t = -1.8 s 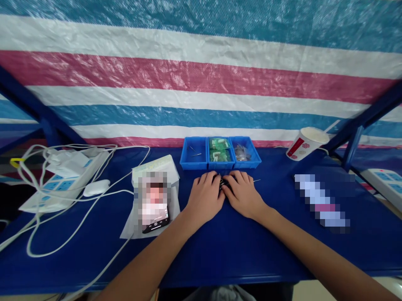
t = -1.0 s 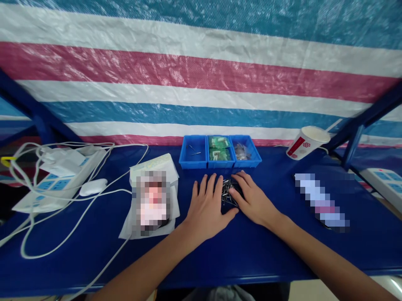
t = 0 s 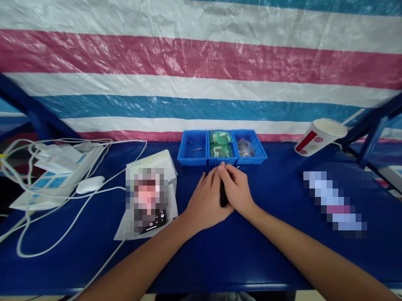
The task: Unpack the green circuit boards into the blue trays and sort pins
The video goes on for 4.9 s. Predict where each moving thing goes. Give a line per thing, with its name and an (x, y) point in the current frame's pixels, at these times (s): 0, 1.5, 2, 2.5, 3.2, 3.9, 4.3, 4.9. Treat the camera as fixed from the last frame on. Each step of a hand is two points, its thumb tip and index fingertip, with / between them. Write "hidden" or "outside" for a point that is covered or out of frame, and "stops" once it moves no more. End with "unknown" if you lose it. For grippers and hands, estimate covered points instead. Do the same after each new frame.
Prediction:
pile of metal pins: (224, 193) (229, 202) (229, 199) stops
thin metal pin: (261, 180) (261, 180) (261, 180) (261, 180) (261, 180) (261, 180) (247, 183) hidden
left hand: (230, 200)/(227, 165) (243, 213)/(231, 173) (242, 211)/(230, 173) (238, 205)/(231, 175) (234, 201)/(230, 170) (235, 201)/(235, 174) (236, 201)/(235, 178) (236, 201)/(233, 174)
right hand: (220, 167)/(224, 182) (229, 177)/(229, 178) (230, 176)/(233, 177) (231, 176)/(233, 179) (231, 172)/(228, 170) (256, 179)/(249, 176) (254, 177)/(247, 177) (242, 180)/(239, 180)

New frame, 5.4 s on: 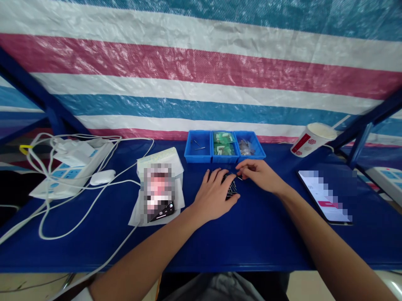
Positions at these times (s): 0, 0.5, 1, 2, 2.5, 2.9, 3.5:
thin metal pin: hidden hidden (244, 164) (240, 162) (212, 147) hidden hidden
left hand: (238, 194)/(236, 178) (239, 194)/(235, 177) (240, 193)/(236, 178) (207, 167)/(210, 186) (223, 182)/(219, 197) (228, 185)/(223, 198) (241, 208)/(229, 205)
right hand: (241, 170)/(236, 170) (234, 171)/(232, 168) (245, 160)/(243, 158) (234, 154)/(243, 164) (223, 146)/(222, 154) (229, 155)/(229, 160) (236, 154)/(236, 158)

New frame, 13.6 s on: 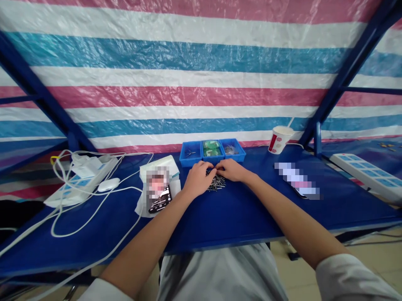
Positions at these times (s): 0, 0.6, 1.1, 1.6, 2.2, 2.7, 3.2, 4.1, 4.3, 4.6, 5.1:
thin metal pin: hidden hidden hidden hidden hidden hidden hidden (211, 163) (213, 158) (217, 149) (197, 157)
left hand: (214, 170)/(214, 169) (211, 164)/(212, 167) (205, 164)/(208, 168) (206, 161)/(209, 166) (207, 169)/(207, 171) (205, 171)/(210, 172) (209, 171)/(212, 173) (208, 164)/(210, 169) (209, 160)/(209, 168) (202, 159)/(207, 168) (207, 170)/(203, 173)
right hand: (216, 172)/(214, 174) (216, 168)/(214, 168) (210, 166)/(206, 167) (211, 157)/(214, 168) (200, 142)/(201, 145) (214, 174)/(216, 175) (212, 173)/(212, 171) (211, 165)/(210, 167) (215, 157)/(212, 157) (219, 148)/(217, 150) (204, 141)/(204, 149)

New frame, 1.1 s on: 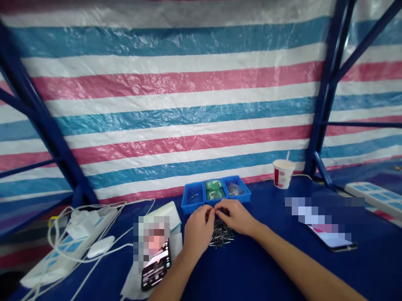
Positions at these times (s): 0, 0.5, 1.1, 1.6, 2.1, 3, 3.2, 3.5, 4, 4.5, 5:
thin metal pin: hidden hidden hidden hidden hidden (217, 209) (218, 203) (221, 193) (201, 203) hidden hidden
left hand: (211, 211)/(214, 214) (212, 208)/(215, 214) (213, 216)/(214, 219) (212, 219)/(217, 219) (215, 219)/(219, 220) (214, 211)/(217, 216) (214, 207)/(216, 214) (206, 206)/(213, 214) (213, 217)/(210, 221) (210, 221)/(211, 223) (213, 221)/(213, 223)
right hand: (216, 213)/(212, 214) (216, 203)/(221, 214) (203, 186)/(205, 188) (222, 223)/(224, 223) (220, 221)/(219, 218) (218, 211)/(216, 213) (220, 202)/(217, 202) (223, 192)/(221, 194) (207, 184)/(208, 193) (223, 222)/(220, 222) (221, 221)/(216, 219)

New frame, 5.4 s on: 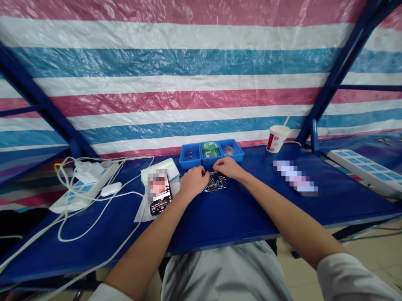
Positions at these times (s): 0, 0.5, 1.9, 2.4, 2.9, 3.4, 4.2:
thin metal pin: (213, 170) (212, 151) hidden hidden hidden hidden hidden
left hand: (206, 173)/(205, 175) (201, 172)/(203, 173) (197, 180)/(202, 176) (198, 165)/(199, 151) (206, 161)/(206, 159) (205, 162)/(202, 156) (200, 179)/(203, 177)
right hand: (216, 169)/(213, 172) (217, 151)/(217, 151) (211, 156)/(210, 158) (207, 163)/(208, 166) (204, 158)/(210, 166) (208, 155)/(211, 162) (207, 153)/(205, 156)

